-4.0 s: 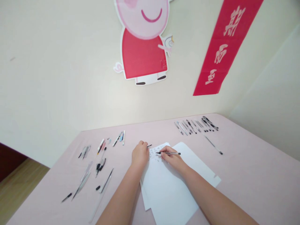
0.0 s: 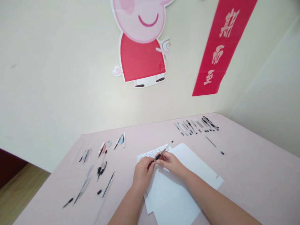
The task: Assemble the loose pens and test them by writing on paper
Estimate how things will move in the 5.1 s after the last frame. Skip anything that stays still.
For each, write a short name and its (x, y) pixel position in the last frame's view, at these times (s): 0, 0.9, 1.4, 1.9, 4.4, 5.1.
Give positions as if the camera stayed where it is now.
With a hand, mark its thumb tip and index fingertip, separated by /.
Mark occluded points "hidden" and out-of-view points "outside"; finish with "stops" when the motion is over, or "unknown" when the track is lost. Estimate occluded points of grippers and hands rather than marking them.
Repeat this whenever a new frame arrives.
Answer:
clear pen with black grip: (163, 151) (163, 152) (167, 155) (207, 143) (212, 148) (212, 148)
clear pen cap with black clip: (153, 161) (152, 159) (156, 158) (200, 136) (204, 138) (204, 138)
clear pen barrel: (100, 209) (100, 209) (100, 209) (100, 209) hidden (131, 161)
left hand: (154, 163)/(155, 161) (151, 161)/(154, 158) (153, 163)/(154, 156) (151, 162)/(153, 157) (118, 178)/(121, 174) (129, 160)/(129, 159)
right hand: (157, 161)/(156, 158) (171, 147)/(168, 143) (173, 152)/(172, 154) (214, 150)/(212, 149) (158, 169)/(159, 172) (158, 169)/(158, 172)

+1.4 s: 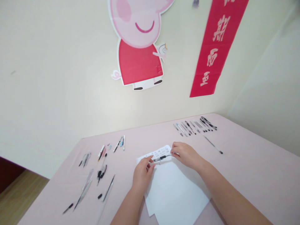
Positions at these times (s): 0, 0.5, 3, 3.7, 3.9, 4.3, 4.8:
clear pen with black grip: (166, 156) (206, 144) (210, 148) stops
clear pen cap with black clip: (156, 160) (199, 137) (202, 138) stops
clear pen barrel: (102, 212) (102, 212) hidden (131, 163) (131, 168) (141, 170) (128, 164)
left hand: (153, 164)/(154, 157) (152, 164)/(153, 159) (119, 181)/(122, 177) (129, 163)/(129, 161) (133, 158)/(133, 158) (141, 158)/(141, 155) (129, 154)/(129, 153)
right hand: (173, 153)/(172, 155) (213, 150)/(211, 149) (159, 171)/(159, 174) (158, 171)/(159, 173) (158, 171)/(159, 174) (158, 171)/(159, 174) (141, 189)/(140, 188)

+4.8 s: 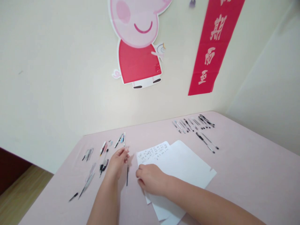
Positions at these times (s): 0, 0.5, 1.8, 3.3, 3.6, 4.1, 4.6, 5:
clear pen barrel: (127, 156) (134, 160) (142, 158) (138, 150) (140, 149) (142, 149) (135, 149) (120, 150)
black ink refill: (127, 176) (131, 173) (156, 156) (149, 146) (146, 147) (139, 149) (133, 149) (118, 150)
left hand: (129, 149)/(129, 148) (135, 152)/(136, 152) (139, 147)/(142, 147) (137, 150)/(138, 147) (138, 150)/(138, 148) (137, 150)/(138, 148) (130, 149)/(131, 147) (115, 149)/(116, 149)
right hand: (140, 180)/(139, 179) (130, 195)/(130, 197) (158, 143)/(158, 144) (160, 142)/(155, 143) (152, 148)/(150, 143) (155, 146)/(155, 147) (150, 156)/(147, 156) (132, 167)/(128, 163)

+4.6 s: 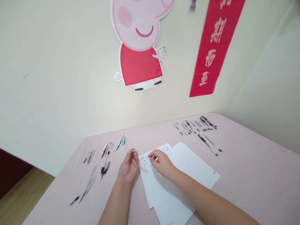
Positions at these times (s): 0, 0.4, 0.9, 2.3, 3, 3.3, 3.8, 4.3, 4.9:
clear pen barrel: (136, 152) (121, 152) (125, 152) (137, 152) (137, 150) (138, 150) (139, 151) (139, 151) (136, 154)
black ink refill: (135, 152) (120, 152) (124, 152) (136, 152) (136, 150) (136, 151) (137, 151) (137, 151) (135, 154)
small black pen end plug: (127, 161) (127, 161) (133, 162) (151, 152) (150, 151) (149, 152) (150, 150) (150, 151) (147, 153)
left hand: (131, 152)/(133, 150) (116, 152)/(118, 151) (121, 151)/(122, 150) (134, 151)/(135, 150) (134, 150)/(134, 149) (134, 150)/(135, 149) (136, 150)/(137, 149) (137, 151)/(138, 149) (144, 155)/(144, 152)
right hand: (151, 159)/(149, 158) (133, 170)/(129, 166) (135, 168)/(133, 167) (151, 153)/(154, 153) (151, 154)/(149, 146) (152, 154)/(150, 150) (152, 153)/(150, 150) (152, 152)/(150, 151) (150, 154)/(149, 155)

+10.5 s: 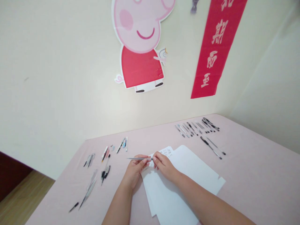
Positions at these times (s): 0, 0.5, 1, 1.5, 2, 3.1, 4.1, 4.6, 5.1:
clear pen barrel: (139, 159) (139, 159) (139, 159) (139, 157) (130, 154) (137, 154) (174, 143) (173, 149) (173, 155)
black ink refill: (138, 159) (137, 159) (137, 159) (137, 157) (128, 154) (136, 153) (174, 143) (173, 150) (172, 155)
small black pen end plug: (152, 159) (151, 159) (152, 160) (151, 159) (141, 154) (146, 162) (181, 140) (177, 145) (179, 149)
left hand: (147, 160)/(147, 157) (147, 160)/(147, 158) (147, 161)/(148, 159) (144, 158)/(145, 157) (136, 152)/(136, 153) (142, 154)/(144, 159) (151, 163)/(152, 165) (152, 165)/(155, 167) (151, 168)/(157, 165)
right hand: (153, 157)/(154, 164) (152, 159)/(154, 164) (152, 157)/(155, 165) (154, 155)/(153, 164) (150, 169)/(143, 163) (155, 160)/(149, 154) (167, 142)/(167, 143) (167, 152)/(169, 154) (168, 163)/(166, 163)

